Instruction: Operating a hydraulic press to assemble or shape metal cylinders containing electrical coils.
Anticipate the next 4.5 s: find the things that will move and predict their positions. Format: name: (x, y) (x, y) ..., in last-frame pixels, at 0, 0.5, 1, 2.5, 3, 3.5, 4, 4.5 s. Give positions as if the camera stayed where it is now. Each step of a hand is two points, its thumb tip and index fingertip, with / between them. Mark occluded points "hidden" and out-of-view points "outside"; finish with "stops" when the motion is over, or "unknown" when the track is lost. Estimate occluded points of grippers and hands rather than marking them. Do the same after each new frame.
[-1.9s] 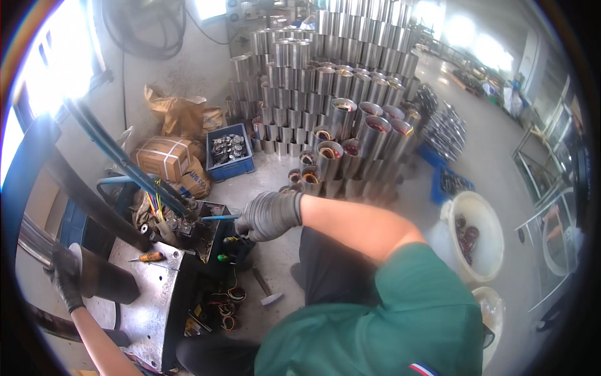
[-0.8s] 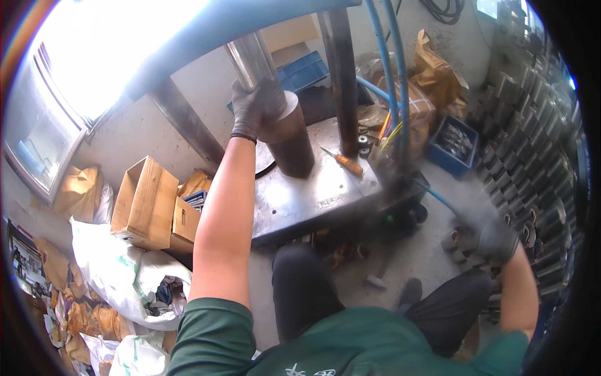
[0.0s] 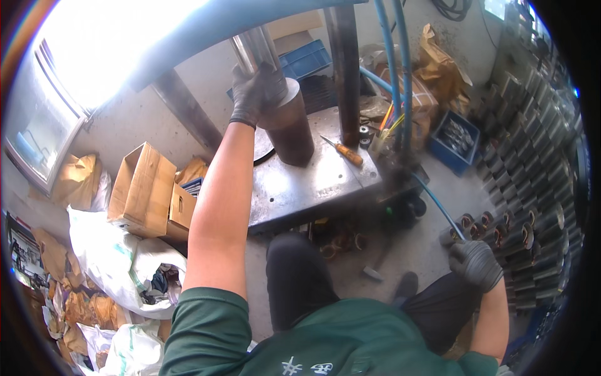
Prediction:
blue press lever with chrome knob: (439, 207) (439, 206) (441, 208) (442, 197) (442, 162) (442, 143) (455, 190) (455, 190)
shiny steel motor housing: (256, 55) (259, 58) (262, 64) (268, 73) (268, 74) (268, 73) (294, 171) (288, 173)
left hand: (271, 60)/(253, 61) (269, 63)/(252, 63) (277, 62)/(256, 60) (281, 67)/(257, 63) (280, 68)/(255, 61) (288, 73)/(260, 63) (293, 165)/(293, 157) (278, 159)/(268, 165)
right hand: (452, 259)/(457, 259) (450, 259)/(460, 260) (453, 259)/(462, 260) (468, 244)/(459, 232) (480, 110)/(480, 104) (455, 61)/(456, 51) (427, 241)/(427, 211) (298, 205)/(306, 166)

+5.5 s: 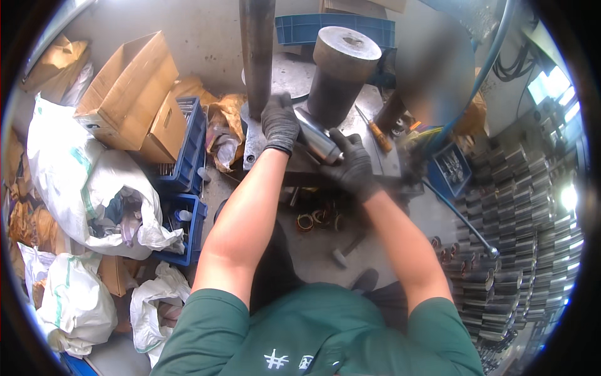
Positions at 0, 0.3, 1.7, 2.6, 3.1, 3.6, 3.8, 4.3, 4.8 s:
shiny steel motor housing: (313, 134) (314, 137) (304, 136) (317, 139) (400, 255) (497, 292) (497, 292) (500, 292) (502, 288)
dull grey metal pressing sleeve: hidden (335, 162) (340, 174) (362, 28) stops
left hand: (285, 90)/(285, 98) (284, 95)/(283, 104) (284, 97)/(280, 100) (308, 104)/(310, 94) (378, 270)/(402, 272) (396, 231)/(413, 226) (393, 227)/(407, 223) (381, 228)/(392, 220) (367, 225)/(375, 223)
right hand: (325, 165)/(336, 130) (327, 174)/(337, 137) (329, 198)/(348, 166) (353, 53)/(378, 47) (377, 261)/(375, 230) (499, 297)/(497, 295) (503, 295)/(501, 295) (491, 291)/(491, 292) (462, 341)/(467, 337)

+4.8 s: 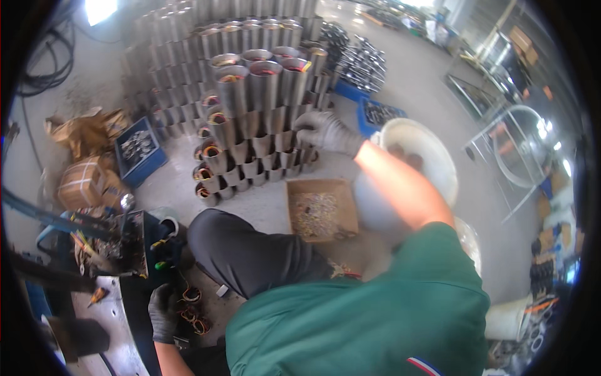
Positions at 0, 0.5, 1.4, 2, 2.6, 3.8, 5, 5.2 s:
wound stator with coloured leads: hidden hidden (191, 312) (193, 310) (195, 306) (116, 344) stops
wound stator with coloured leads: hidden hidden hidden hidden hidden (205, 301) (142, 367) (134, 368)
wound stator with coloured leads: hidden hidden hidden hidden hidden (207, 325) (148, 372) outside
left hand: (173, 297)/(169, 288) (176, 299)/(174, 292) (201, 322)/(193, 323) (196, 291)/(192, 304) (190, 302)/(186, 300) (210, 304)/(199, 304) outside/(134, 370) outside/(121, 374)
right hand: (303, 135)/(299, 127) (412, 168)/(413, 164) (341, 140)/(331, 126) (192, 276)/(182, 270) (184, 276)/(178, 268) (180, 283)/(171, 279) (186, 286)/(177, 282) (185, 290)/(180, 284)

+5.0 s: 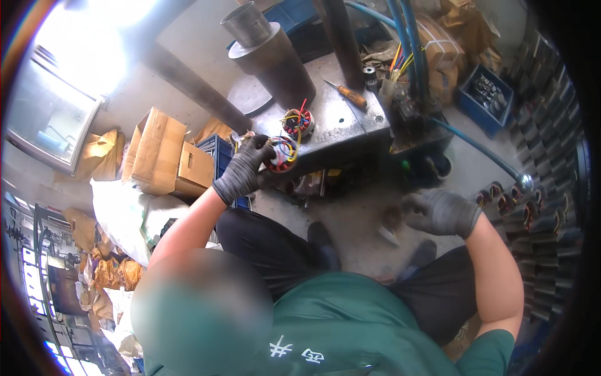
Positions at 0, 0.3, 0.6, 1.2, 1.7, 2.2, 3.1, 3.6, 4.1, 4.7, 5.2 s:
wound stator with coloured leads: (281, 154) (275, 142) stops
wound stator with coloured leads: (274, 156) (252, 137) (245, 138) stops
wound stator with coloured leads: (393, 218) (393, 218) (393, 218) (398, 206) (403, 148) (357, 91) (342, 124) (343, 128) (344, 132) (351, 132) (357, 118)
left hand: (272, 170)/(275, 146) (254, 141)/(260, 128) (377, 227)/(387, 217) (395, 218)/(393, 206) (380, 148)/(393, 129) (370, 122)/(364, 100) (382, 139)/(385, 122) (390, 146)/(380, 116) (390, 150)/(379, 110) (388, 142)/(376, 116) (391, 169)/(377, 111)
right hand: (408, 223)/(407, 207) (404, 222)/(406, 210) (412, 210)/(408, 192) (421, 214)/(422, 200) (420, 145)/(400, 137) (384, 120)/(382, 94) (385, 145)/(389, 115) (379, 155)/(393, 113) (381, 162)/(388, 120) (382, 141)/(394, 119) (411, 130)/(399, 103)

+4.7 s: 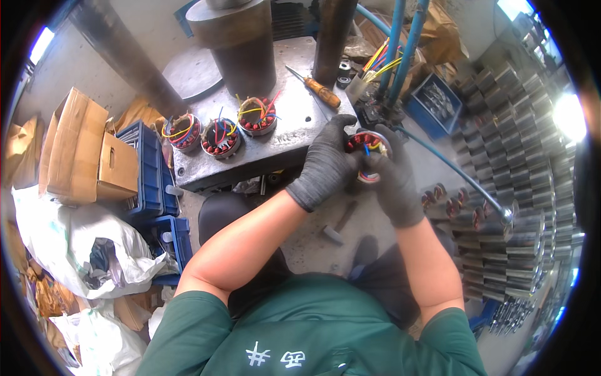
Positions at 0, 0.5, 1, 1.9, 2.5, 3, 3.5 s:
blue press lever with chrome knob: (453, 166) (453, 166) (453, 166) (453, 166) (458, 167) (456, 107) (455, 113)
wound stator with coloured leads: (367, 155) (389, 152) (377, 156) (336, 109) (301, 71) outside outside
left hand: (364, 152)/(352, 120) (372, 185)/(381, 126) (371, 188)/(376, 130) (309, 115)/(347, 108) (328, 122)/(333, 102) outside outside
right hand: (370, 156)/(374, 128) (413, 154)/(392, 116) (417, 143)/(387, 117) (421, 128)/(383, 129) (498, 235)/(507, 208) (503, 101)/(505, 89) (503, 88)/(503, 77)

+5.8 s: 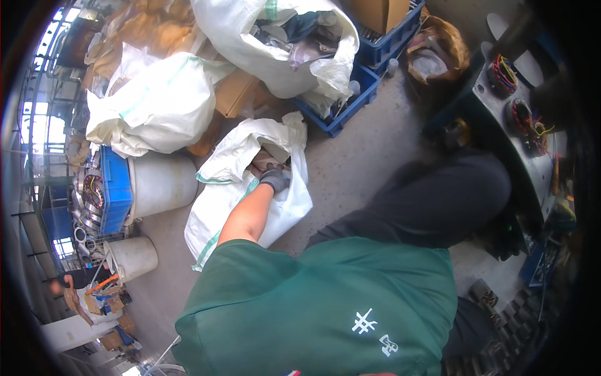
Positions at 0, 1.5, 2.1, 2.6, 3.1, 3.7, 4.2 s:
bunch of blue and mauve rags: hidden (338, 138) (397, 137) (424, 159) (431, 148) (428, 139) (428, 139)
bunch of grey and pink rags: hidden hidden hidden (263, 164) (271, 168) (267, 178) (346, 152)
left hand: (288, 181)/(275, 163) (331, 136)/(338, 131) (385, 129)/(391, 123) (322, 145)/(320, 139) (264, 160)/(262, 159) (258, 167)/(262, 166) (335, 144)/(337, 140)

